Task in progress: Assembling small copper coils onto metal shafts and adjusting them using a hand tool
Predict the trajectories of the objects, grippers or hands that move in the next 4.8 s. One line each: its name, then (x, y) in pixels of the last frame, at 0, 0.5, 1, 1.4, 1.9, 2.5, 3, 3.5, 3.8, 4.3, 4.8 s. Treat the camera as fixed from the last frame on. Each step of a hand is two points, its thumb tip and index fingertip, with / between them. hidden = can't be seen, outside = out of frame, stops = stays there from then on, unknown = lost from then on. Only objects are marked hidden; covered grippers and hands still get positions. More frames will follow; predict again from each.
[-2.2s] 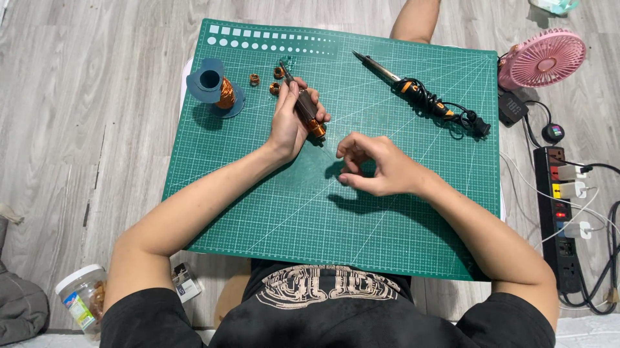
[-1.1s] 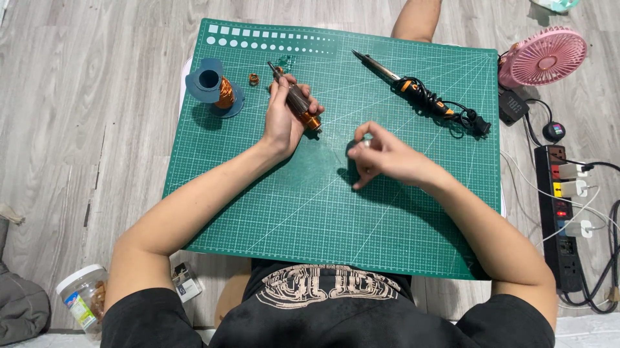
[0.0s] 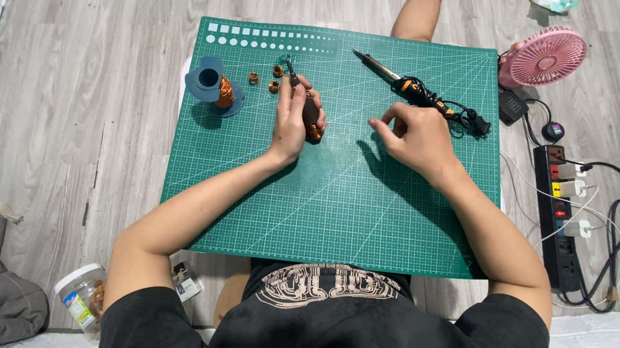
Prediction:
brown and copper screwdriver: (307, 105) (322, 113) (335, 127) (349, 153) (349, 156) (342, 132) (344, 142) (346, 153) (345, 149) (348, 152) (349, 139)
left hand: (297, 85)/(309, 86) (329, 111)/(340, 108) (345, 127)/(356, 114) (356, 158)/(355, 148) (355, 161)/(361, 145) (349, 136)/(347, 126) (347, 148)/(351, 133) (348, 162)/(351, 141) (343, 158)/(355, 132) (346, 157)/(357, 143) (348, 144)/(356, 129)
right hand: (378, 123)/(387, 125) (359, 145)/(370, 128) (361, 140)/(356, 140) (373, 129)/(364, 132) (374, 128)/(369, 125) (361, 144)/(355, 145) (357, 144)/(353, 150) (368, 130)/(365, 141) (371, 127)/(367, 135) (370, 127)/(368, 134) (374, 129)/(368, 126)

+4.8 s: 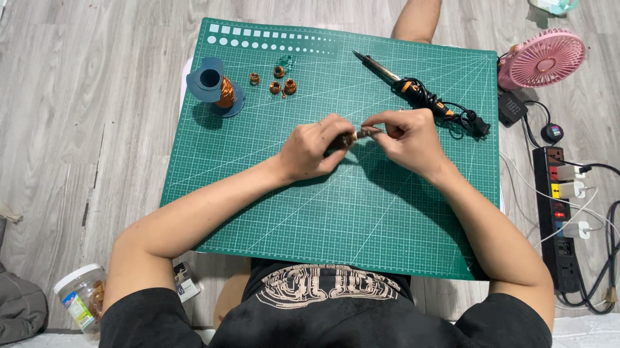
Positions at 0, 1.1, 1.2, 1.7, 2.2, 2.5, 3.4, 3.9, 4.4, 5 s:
brown and copper screwdriver: (347, 139) (349, 150) (348, 149) (345, 139) (345, 147) (347, 151) (340, 132) (344, 149) (348, 152) (348, 152)
left hand: (346, 144)/(354, 129) (346, 154)/(357, 141) (347, 152)/(356, 139) (348, 142)/(351, 129) (349, 153)/(353, 139) (348, 157)/(356, 139) (345, 139)/(348, 124) (345, 156)/(350, 132) (347, 156)/(356, 143) (350, 153)/(357, 146)
right hand: (372, 130)/(366, 127) (366, 129)/(366, 129) (367, 129)/(366, 127) (369, 131)/(366, 129) (363, 136)/(366, 142) (364, 134)/(367, 134) stops

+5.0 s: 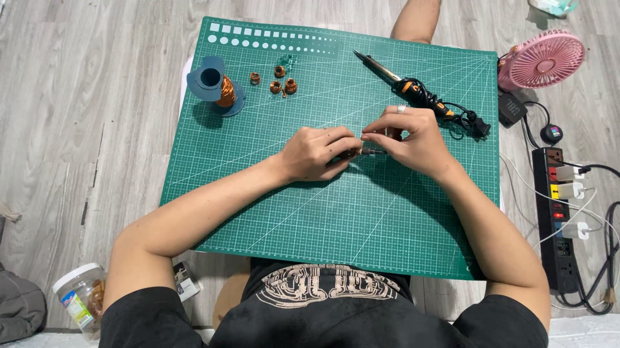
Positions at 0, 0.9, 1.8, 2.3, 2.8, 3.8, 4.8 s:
brown and copper screwdriver: (350, 152) (337, 127) (334, 118) (340, 137) (343, 156) (342, 137) (338, 128)
left hand: (352, 153)/(359, 145) (349, 132)/(348, 116) (346, 126)/(343, 109) (352, 140)/(348, 129) (351, 163)/(351, 149) (352, 145)/(351, 130) (349, 132)/(343, 118)
right hand: (365, 135)/(366, 134) (364, 139)/(360, 136) (362, 137)/(359, 137) (363, 138)/(359, 140) (360, 143)/(358, 141) (362, 137)/(362, 136) (356, 143)/(351, 137)

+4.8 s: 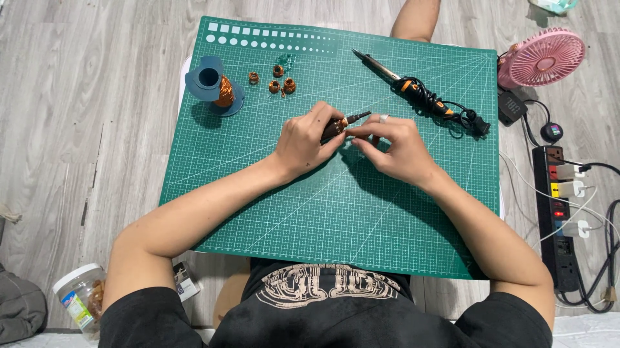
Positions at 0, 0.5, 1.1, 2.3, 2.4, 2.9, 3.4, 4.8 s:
brown and copper screwdriver: (337, 127) (331, 119) (333, 126) (340, 155) (341, 148) (335, 119) (332, 124) (335, 135)
left hand: (348, 131)/(342, 117) (346, 122)/(335, 114) (347, 127)/(340, 122) (344, 165)/(352, 150) (347, 155)/(354, 141) (342, 124)/(343, 110) (347, 125)/(340, 117) (349, 135)/(344, 135)
right hand: (355, 142)/(349, 136) (357, 137)/(352, 133) (373, 115)/(370, 114) (363, 136)/(359, 133) (365, 137)/(360, 131) (353, 146)/(354, 145) (355, 139)/(356, 139) (375, 132)/(372, 127)

